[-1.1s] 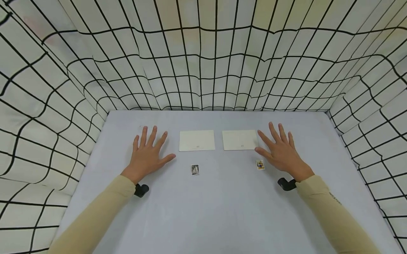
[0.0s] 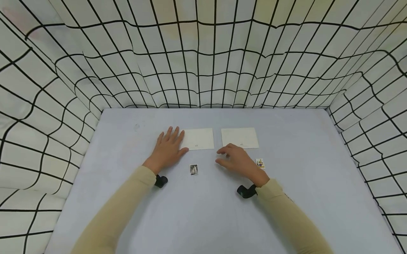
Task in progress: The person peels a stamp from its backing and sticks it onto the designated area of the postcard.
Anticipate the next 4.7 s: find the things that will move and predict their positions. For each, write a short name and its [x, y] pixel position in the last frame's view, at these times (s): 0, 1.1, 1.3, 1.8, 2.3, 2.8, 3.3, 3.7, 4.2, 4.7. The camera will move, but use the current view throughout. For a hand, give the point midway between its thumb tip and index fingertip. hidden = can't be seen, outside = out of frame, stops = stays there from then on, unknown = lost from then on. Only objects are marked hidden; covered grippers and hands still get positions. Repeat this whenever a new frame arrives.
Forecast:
dark picture postage stamp: [194, 169] [194, 171] [193, 171] [193, 173] [198, 171] [206, 161] [208, 156] [207, 159] stops
right hand: [209, 157] [186, 168] [187, 168] [188, 170] [191, 167] [198, 158] [201, 153] [201, 155] [201, 157] [204, 156]

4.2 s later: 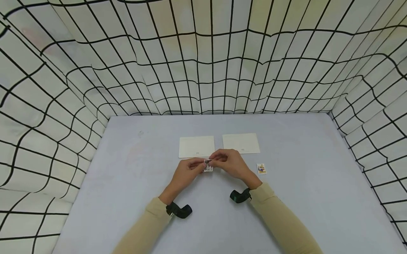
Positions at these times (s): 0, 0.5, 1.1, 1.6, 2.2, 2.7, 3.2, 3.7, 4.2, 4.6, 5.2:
right hand: [202, 162] [205, 160] [202, 168] [203, 170] [202, 168] stops

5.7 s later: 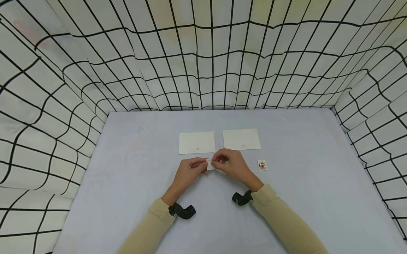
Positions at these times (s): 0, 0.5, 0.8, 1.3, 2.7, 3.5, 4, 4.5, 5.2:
right hand: [204, 162] [204, 162] [205, 162] [205, 163] [206, 178] [208, 174] [207, 163] [204, 162] [204, 161]

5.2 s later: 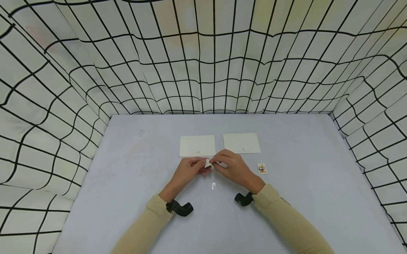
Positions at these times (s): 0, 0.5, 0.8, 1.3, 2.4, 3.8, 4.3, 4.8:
dark picture postage stamp: [208, 164] [208, 157] [207, 153] [209, 145] [212, 138] stops
left hand: [200, 161] [195, 158] [189, 154] [184, 151] [184, 145] unknown
right hand: [205, 163] [203, 156] [203, 152] [203, 143] [206, 136] stops

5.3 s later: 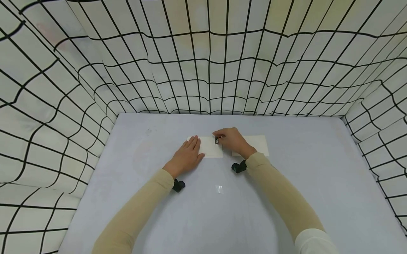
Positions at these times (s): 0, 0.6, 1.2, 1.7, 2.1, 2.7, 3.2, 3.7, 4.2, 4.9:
right hand: [209, 137] [209, 144] [209, 152] [210, 151] [211, 152] [221, 159] [242, 155] [263, 159] [265, 168] [264, 171]

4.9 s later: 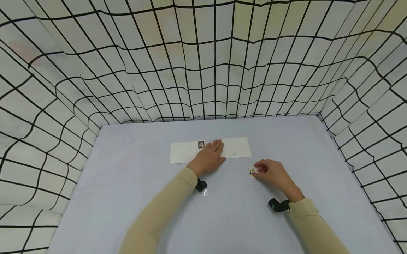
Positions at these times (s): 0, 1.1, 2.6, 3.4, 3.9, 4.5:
colorful white postage stamp: [253, 172] [253, 173] [249, 164] [244, 164] [243, 166] [239, 168]
right hand: [246, 171] [246, 172] [243, 162] [238, 161] [236, 164] [234, 166]

